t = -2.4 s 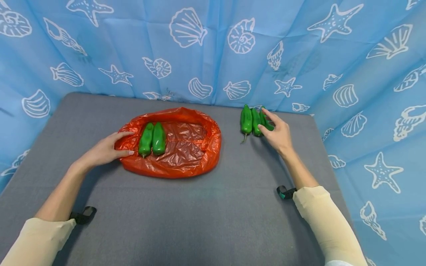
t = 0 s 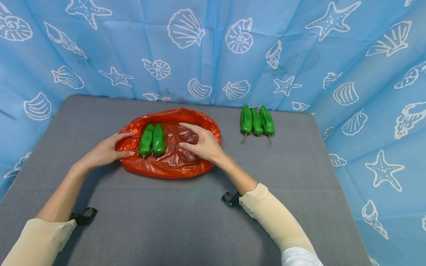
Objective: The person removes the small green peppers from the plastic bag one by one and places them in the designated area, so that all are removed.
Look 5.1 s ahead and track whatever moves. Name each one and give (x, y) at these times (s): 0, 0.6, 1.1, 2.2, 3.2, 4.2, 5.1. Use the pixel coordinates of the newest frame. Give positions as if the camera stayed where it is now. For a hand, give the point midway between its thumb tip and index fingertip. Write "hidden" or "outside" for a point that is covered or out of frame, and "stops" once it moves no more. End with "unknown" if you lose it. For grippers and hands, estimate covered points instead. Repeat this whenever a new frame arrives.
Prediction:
small green pepper: (159, 140) (159, 140) (158, 140) (159, 140) (171, 131) (183, 129) (204, 129)
right hand: (183, 134) (169, 139) (162, 139) (158, 141) (173, 132) (185, 131) (206, 130)

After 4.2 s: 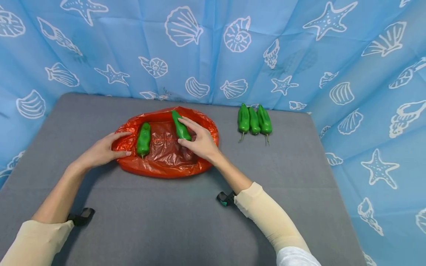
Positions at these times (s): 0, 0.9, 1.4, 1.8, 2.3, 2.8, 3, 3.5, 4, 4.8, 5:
small green pepper: (181, 128) (202, 128) (215, 133) (222, 137) (234, 141) (243, 145) (246, 147) (253, 148) (252, 149) stops
right hand: (182, 130) (204, 129) (216, 135) (224, 138) (236, 143) (245, 147) (249, 148) (255, 149) (254, 151) (253, 148) (252, 146)

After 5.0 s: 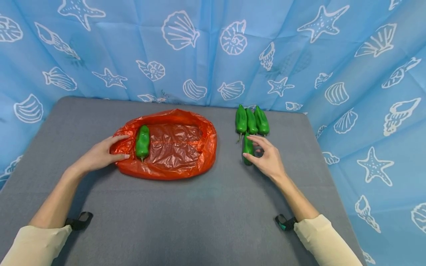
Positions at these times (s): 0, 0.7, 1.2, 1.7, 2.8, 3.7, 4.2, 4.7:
right hand: (250, 146) (229, 143) (210, 141) (190, 139) (157, 140) (144, 140) (137, 143) (138, 145)

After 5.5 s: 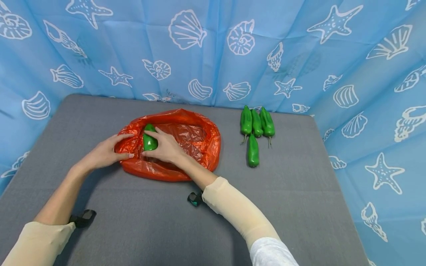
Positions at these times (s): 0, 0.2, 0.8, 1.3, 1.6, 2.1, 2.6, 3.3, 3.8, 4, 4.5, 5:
small green pepper: (150, 138) (152, 137) (159, 136) (167, 134) (172, 132) (184, 130) (197, 131) (222, 134) (236, 136) (243, 139) (259, 143) (267, 148)
right hand: (147, 142) (149, 140) (158, 138) (166, 137) (172, 136) (183, 135) (199, 135) (224, 139) (239, 141) (246, 144) (262, 146) (269, 151)

